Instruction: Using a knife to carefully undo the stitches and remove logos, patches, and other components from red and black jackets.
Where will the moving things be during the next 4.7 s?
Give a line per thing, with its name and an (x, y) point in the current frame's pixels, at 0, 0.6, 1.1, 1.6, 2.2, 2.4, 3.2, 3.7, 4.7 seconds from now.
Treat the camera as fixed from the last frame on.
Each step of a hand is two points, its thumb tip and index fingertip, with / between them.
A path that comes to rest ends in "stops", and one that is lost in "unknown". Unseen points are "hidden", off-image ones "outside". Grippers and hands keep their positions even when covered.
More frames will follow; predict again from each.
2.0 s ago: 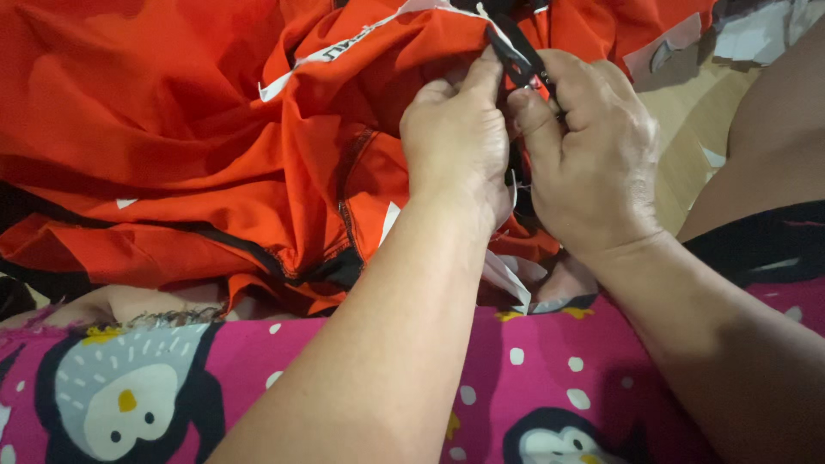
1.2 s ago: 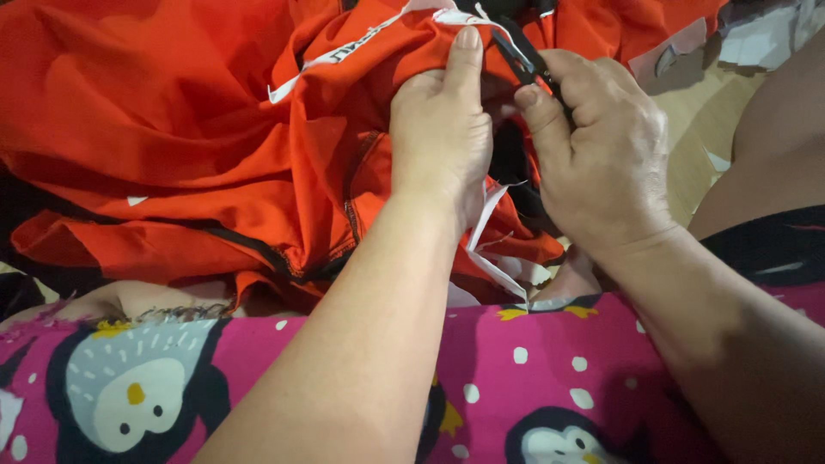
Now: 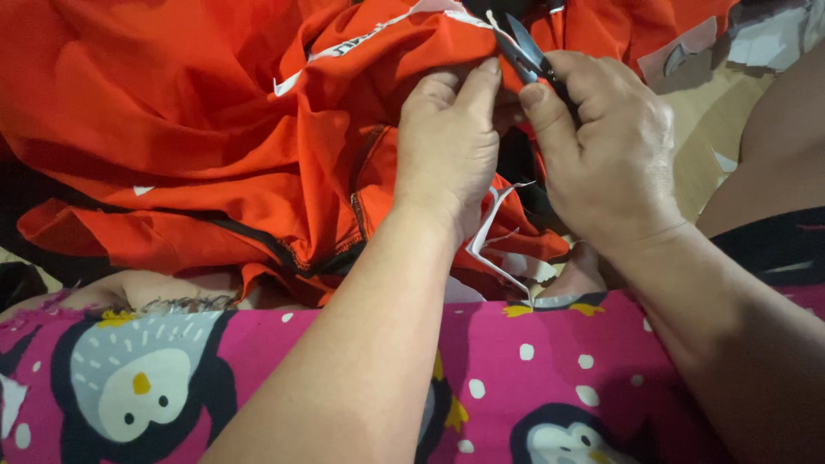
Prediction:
red and black jacket: (322, 131) (318, 133) (318, 130) (322, 132) (309, 136) (304, 137) (293, 139) (296, 145) (249, 113)
black thread snips: (541, 72) (533, 91) (526, 82) (543, 89) (566, 84) (528, 97) (488, 122) (484, 106) (393, 117)
left hand: (499, 57)/(521, 62) (459, 36)/(475, 69) (451, 31)/(461, 65) (478, 75)/(474, 96) (407, 65)/(431, 76) (410, 75)/(426, 84) (398, 99)/(406, 96) (421, 105)/(416, 94) (352, 96)/(378, 130)
right hand: (534, 87)/(533, 63) (524, 109)/(527, 88) (519, 102)/(520, 80) (514, 98)/(512, 96) (531, 115)/(536, 103) (498, 116)/(494, 113) (468, 130)/(487, 125) (466, 119)/(477, 102) (405, 148)/(397, 146)

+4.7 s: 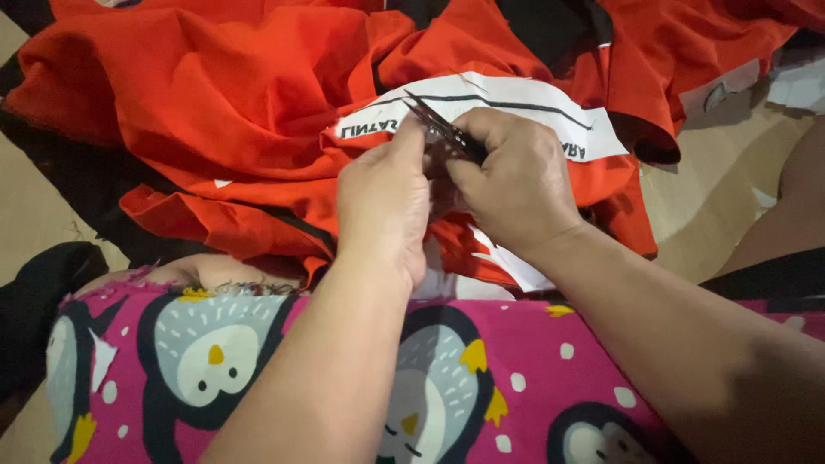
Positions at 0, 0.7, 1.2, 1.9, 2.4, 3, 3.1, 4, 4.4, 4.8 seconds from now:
red and black jacket: (329, 122) (338, 141) (333, 148) (330, 151) (327, 157) (324, 159) (323, 158) stops
black thread snips: (454, 134) (527, 147) (539, 170) (525, 149) (512, 142) (490, 144) (489, 145) (473, 144) (462, 148) (466, 148)
left hand: (422, 113)/(442, 145) (451, 114)/(446, 133) (438, 131)/(445, 147) (449, 138)/(453, 149) (449, 141)/(451, 155) (451, 141)/(441, 160) (450, 144)/(445, 161) (414, 144)/(395, 163) (422, 152)/(413, 173) (417, 151)/(410, 162)
right hand: (462, 163)/(454, 161) (526, 114)/(493, 160) (528, 136)/(504, 190) (515, 120)/(505, 180) (496, 123)/(510, 150) (470, 125)/(488, 158) (470, 128)/(490, 156) (454, 129)/(489, 150) (448, 133)/(477, 154) (449, 133)/(473, 165)

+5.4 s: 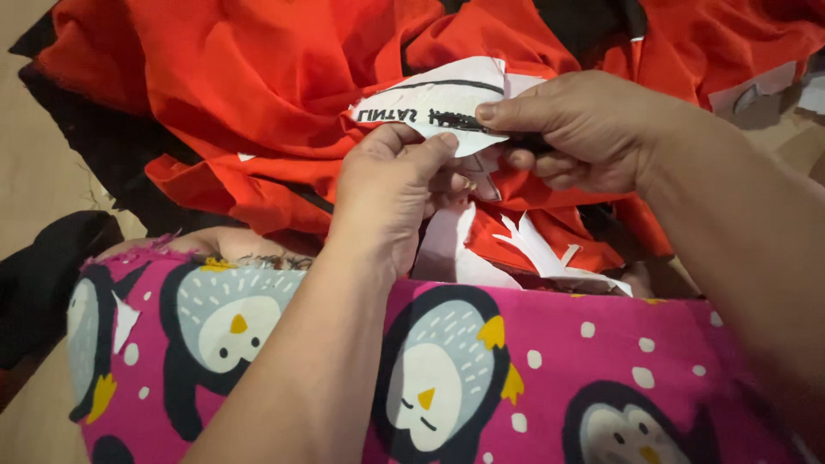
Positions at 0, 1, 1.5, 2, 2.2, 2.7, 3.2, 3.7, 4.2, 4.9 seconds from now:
red and black jacket: (342, 129) (337, 132) (332, 127) (338, 124) (344, 120) (350, 117) (350, 117) (349, 115) (355, 110) (393, 128)
black thread snips: (496, 131) (492, 134) (480, 123) (524, 123) (529, 102) (523, 181) (540, 165) (564, 153) (582, 150) (622, 125)
pointed white backing scrap: (467, 142) (472, 153) (465, 153) (453, 178) (449, 182) (436, 218) (436, 218) (436, 218) (436, 218) hidden
left hand: (456, 134)/(438, 136) (464, 145)/(449, 137) (462, 147)/(447, 141) (415, 120)/(422, 151) (368, 108)/(383, 160) (381, 139)/(398, 162) (403, 136)/(408, 176) (387, 135)/(397, 176) (468, 137)/(444, 166) (579, 79)/(564, 109)
right hand: (478, 114)/(497, 143) (477, 116)/(511, 136) (464, 110)/(490, 140) (505, 94)/(502, 135) (502, 124)/(525, 130) (504, 182)/(498, 183) (536, 172)/(528, 154) (552, 164)/(558, 135) (564, 166)/(577, 139) (605, 129)/(603, 121)

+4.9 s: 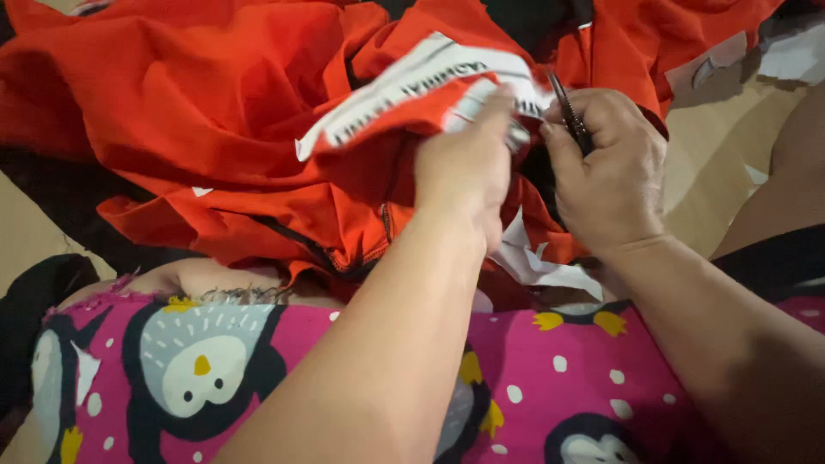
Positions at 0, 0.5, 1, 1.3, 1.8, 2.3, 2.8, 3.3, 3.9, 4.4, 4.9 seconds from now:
red and black jacket: (342, 148) (339, 149) (345, 147) (351, 152) (361, 152) (355, 152) (356, 153) (325, 125) (400, 105) (407, 112) (362, 131)
black thread snips: (571, 119) (560, 117) (581, 122) (618, 116) (623, 113) (558, 112) (588, 128) (633, 121) (523, 170) (562, 155) (514, 159)
left hand: (511, 82)/(510, 110) (442, 73)/(476, 124) (520, 19)/(509, 60) (454, 104)/(467, 128) (516, 74)/(498, 129) (474, 67)/(477, 94) (510, 92)/(523, 149) (375, 64)/(329, 108) (382, 107)/(371, 124) (360, 51)/(294, 30) (453, 129)/(436, 153)
right hand: (556, 125)/(552, 116) (549, 125)/(543, 110) (564, 129)/(553, 116) (583, 103)/(587, 120) (570, 111)/(599, 104) (553, 114)/(540, 124) (551, 135)/(567, 144) (588, 140)/(597, 145) (503, 200)/(511, 212) (523, 161)/(537, 174) (466, 172)/(494, 181)

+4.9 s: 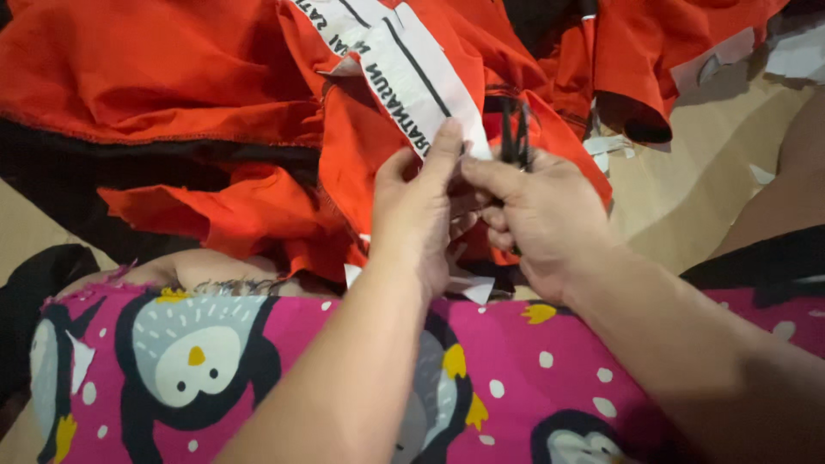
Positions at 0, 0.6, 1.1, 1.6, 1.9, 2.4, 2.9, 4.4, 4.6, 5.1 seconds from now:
red and black jacket: (361, 122) (328, 97) (315, 120) (321, 132) (328, 124) (326, 121) (325, 126) stops
black thread snips: (514, 152) (475, 155) (445, 120) (494, 125) (497, 191) (499, 194) (504, 194) (528, 156) (508, 169) (516, 160)
left hand: (453, 121)/(436, 146) (352, 125)/(334, 133) (401, 138)/(390, 156) (421, 142)/(415, 152) (432, 134)/(425, 136) (445, 144)/(437, 139) (449, 133)/(441, 133) (479, 148)/(483, 124) (449, 105)/(448, 154) (467, 116)/(469, 142)
right hand: (466, 166)/(494, 175) (457, 182)/(452, 180) (422, 143)/(409, 137) (454, 129)/(467, 138) (480, 144)/(474, 205) (488, 156)/(459, 189) (497, 152)/(474, 195) (518, 124)/(497, 159) (502, 140)/(486, 177) (515, 123)/(516, 159)

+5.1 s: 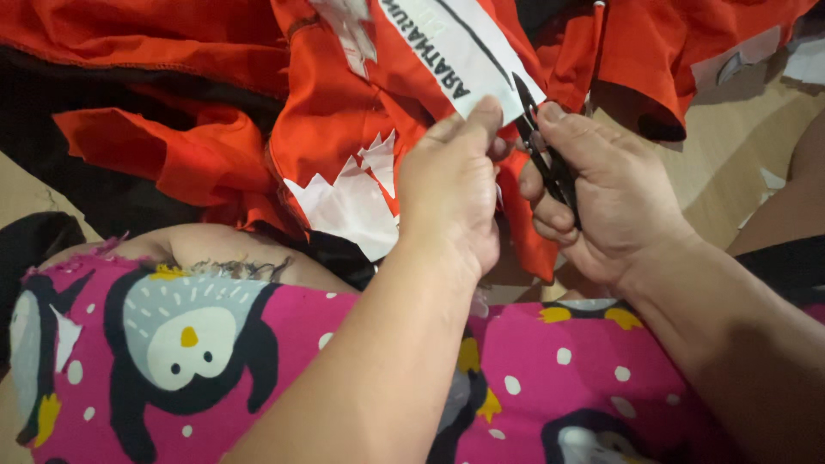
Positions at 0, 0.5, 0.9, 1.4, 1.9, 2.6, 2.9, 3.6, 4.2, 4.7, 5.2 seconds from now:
black thread snips: (541, 148) (552, 153) (551, 137) (545, 126) (553, 130) (543, 126) (535, 121) (517, 103) (516, 102) (522, 119) (501, 104)
left hand: (492, 99)/(493, 126) (503, 108)/(506, 139) (506, 115)/(490, 162) (522, 155)/(494, 201) (502, 129)/(496, 180) (512, 147)/(490, 202) (507, 152)/(494, 205) (523, 174)/(485, 225) (452, 25)/(456, 63) (426, 58)/(428, 73) (440, 76)/(431, 105)
right hand: (544, 109)/(541, 148) (546, 108)/(550, 148) (536, 101)/(550, 136) (527, 88)/(554, 119) (543, 88)/(548, 125) (516, 78)/(541, 109) (513, 72)/(541, 110) (496, 62)/(527, 93) (502, 65)/(524, 99) (504, 79)/(515, 122) (483, 58)/(488, 105)

